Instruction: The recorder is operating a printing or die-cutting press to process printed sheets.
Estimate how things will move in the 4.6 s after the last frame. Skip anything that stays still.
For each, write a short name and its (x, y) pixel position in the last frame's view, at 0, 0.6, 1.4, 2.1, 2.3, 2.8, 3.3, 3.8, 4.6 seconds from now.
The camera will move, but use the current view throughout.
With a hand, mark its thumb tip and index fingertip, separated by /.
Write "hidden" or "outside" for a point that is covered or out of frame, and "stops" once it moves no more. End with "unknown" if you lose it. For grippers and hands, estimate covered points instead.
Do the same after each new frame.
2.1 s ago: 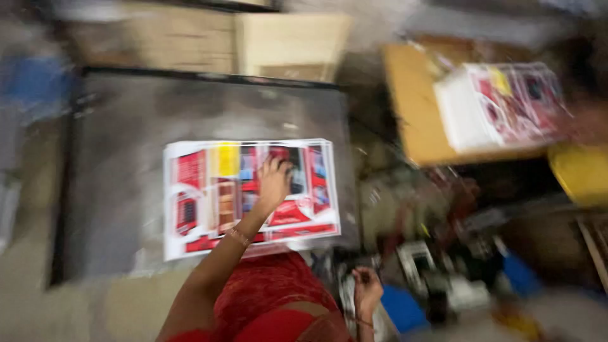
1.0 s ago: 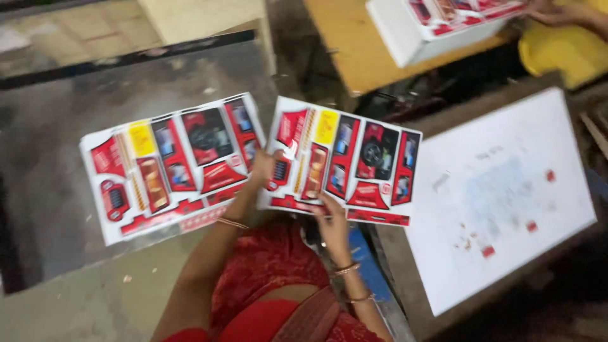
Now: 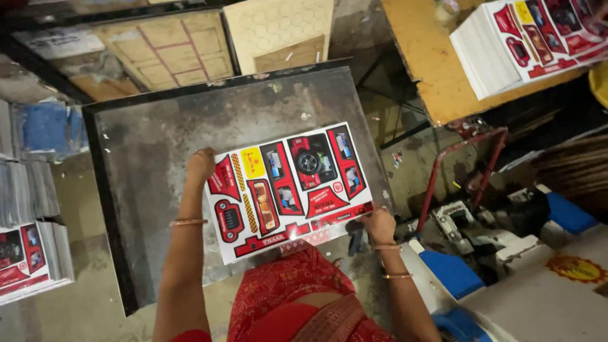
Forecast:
red car sticker sheet: (288, 191) (309, 184) (309, 184) (309, 184) (309, 184) (309, 184) (309, 184) (309, 184) hidden
red car sticker sheet: hidden hidden outside outside outside outside outside (502, 202) (303, 196)
left hand: (212, 149)/(213, 150) (393, 250)/(395, 226) (438, 280)/(446, 246) (457, 290)/(472, 244) (465, 292)/(477, 248) (491, 284)/(491, 270) (457, 276)/(452, 269) (372, 187)/(367, 186) (216, 165)/(212, 154)
right hand: (360, 217)/(370, 203) (381, 228)/(354, 214) (427, 237)/(479, 206) (524, 301)/(508, 232) outside/(552, 270) (549, 334)/(548, 310) outside (443, 254)/(454, 239) (365, 231)/(381, 198)

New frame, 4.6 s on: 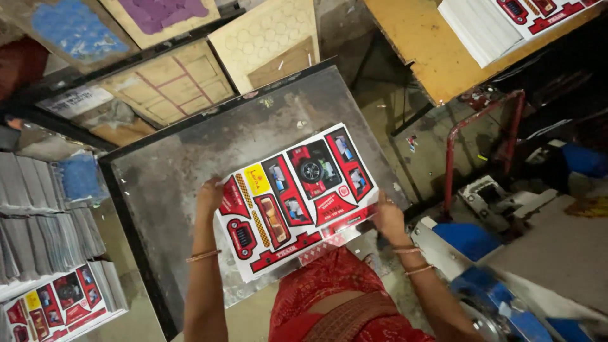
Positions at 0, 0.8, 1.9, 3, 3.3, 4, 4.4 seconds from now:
red car sticker sheet: (296, 199) (335, 189) (335, 189) hidden hidden hidden hidden
red car sticker sheet: hidden hidden (369, 186) (318, 194) stops
red car sticker sheet: hidden hidden outside hidden hidden (583, 221) (413, 196)
left hand: (219, 184)/(214, 174) (410, 205)/(413, 190) (284, 194)/(279, 198) (302, 174)/(299, 164) (432, 208)/(439, 195) (450, 214)/(452, 209) (294, 195)/(289, 193)
right hand: (371, 222)/(382, 187) (543, 286)/(530, 283) (429, 227)/(425, 213) (408, 237)/(416, 222) (578, 304)/(565, 303) (492, 240)/(515, 221) (449, 233)/(446, 222)

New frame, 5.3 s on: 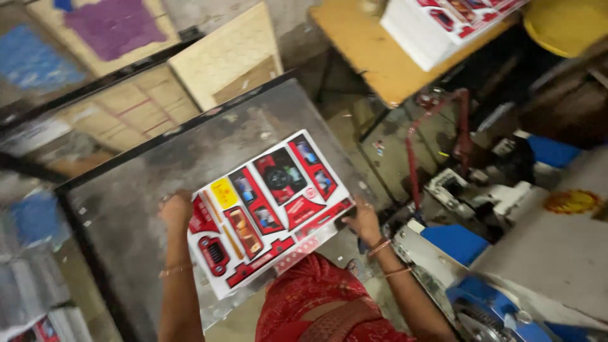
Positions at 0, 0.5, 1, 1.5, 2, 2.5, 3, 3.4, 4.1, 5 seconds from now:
red car sticker sheet: (266, 211) (327, 203) (327, 203) (327, 203) hidden hidden hidden hidden hidden hidden
red car sticker sheet: hidden hidden outside (381, 170) (261, 208) (265, 200) (265, 200) (265, 200) hidden hidden
red car sticker sheet: hidden hidden hidden outside hidden hidden hidden outside (279, 198) (263, 204)
left hand: (189, 194)/(188, 193) (374, 193)/(377, 182) (426, 225)/(425, 215) (287, 190)/(285, 187) (180, 207)/(163, 197) (213, 189)/(207, 182) (389, 195)/(394, 183) (427, 220)/(429, 212) (210, 214)/(208, 211) (220, 183)/(213, 174)
right hand: (345, 221)/(355, 196) (527, 268)/(517, 264) (546, 202)/(567, 205) (406, 228)/(405, 210) (336, 223)/(341, 184) (352, 227)/(361, 208) (596, 290)/(586, 279) (558, 209)/(569, 209) (346, 218)/(344, 208) (356, 219)/(361, 201)

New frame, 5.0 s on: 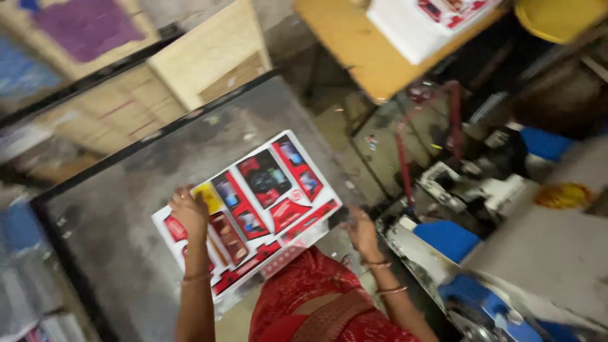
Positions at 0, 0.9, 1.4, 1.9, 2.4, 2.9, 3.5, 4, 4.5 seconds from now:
red car sticker sheet: hidden outside (343, 175) (252, 218) (257, 207) (257, 207) (257, 207) (257, 207) hidden
red car sticker sheet: hidden (568, 45) (568, 45) hidden hidden hidden (544, 185) (307, 198) (252, 215)
left hand: (202, 195)/(195, 186) (422, 223)/(424, 213) (266, 188)/(257, 183) (169, 225)/(150, 216) (186, 201)/(178, 196) (375, 192)/(374, 180) (427, 216)/(429, 210) (227, 213)/(225, 211) (174, 217)/(167, 208)
right hand: (343, 225)/(348, 207) (539, 201)/(565, 204) (382, 212)/(382, 200) (326, 224)/(329, 185) (337, 219)/(345, 195) (554, 269)/(547, 264) (472, 203)/(503, 192) (366, 217)/(365, 205) (334, 221)/(338, 190)

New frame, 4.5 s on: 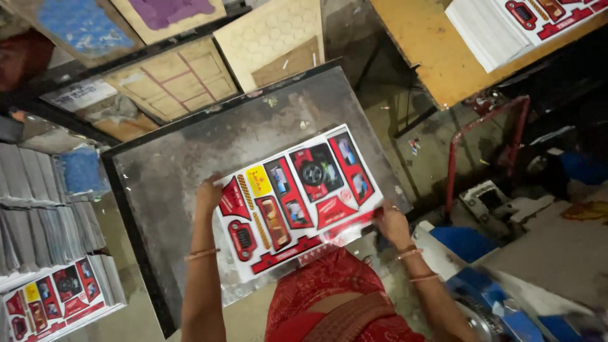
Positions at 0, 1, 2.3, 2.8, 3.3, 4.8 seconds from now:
red car sticker sheet: (296, 199) (344, 197) hidden hidden hidden hidden
red car sticker sheet: hidden hidden (302, 200) (305, 204) (325, 195) hidden
left hand: (218, 184)/(213, 174) (441, 217)/(442, 207) (217, 200)/(205, 195) (225, 175)/(223, 174) (413, 213)/(417, 200) (217, 197)/(205, 193)
right hand: (374, 223)/(386, 193) outside (358, 232)/(366, 203) (376, 227)/(390, 203) (516, 291)/(509, 287) (360, 232)/(365, 205)

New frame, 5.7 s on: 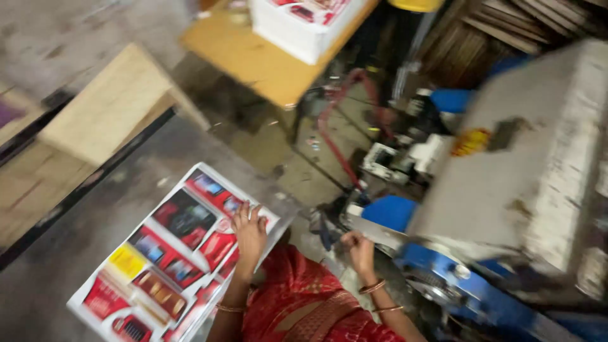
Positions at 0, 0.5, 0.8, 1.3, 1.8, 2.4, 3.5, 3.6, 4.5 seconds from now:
red car sticker sheet: hidden (535, 124) (410, 167) (180, 267) (155, 274) (169, 261) (169, 261) (169, 261) hidden
red car sticker sheet: hidden hidden (445, 79) (445, 79) hidden hidden (324, 165) (276, 173) (179, 264)
left hand: (258, 216)/(253, 205) (339, 216)/(341, 207) (340, 204)/(342, 201) (119, 299)/(117, 296) (105, 289)/(100, 283) (209, 216)/(199, 208) (257, 194)/(257, 194) (207, 213)/(207, 211) (88, 284)/(91, 283)
right hand: (351, 235)/(348, 236) (517, 154)/(516, 158) (347, 210)/(361, 186) (264, 248)/(260, 237) (263, 244)/(257, 212) (316, 235)/(316, 228) (310, 213)/(310, 197) (305, 207)/(303, 199) (264, 237)/(262, 208)

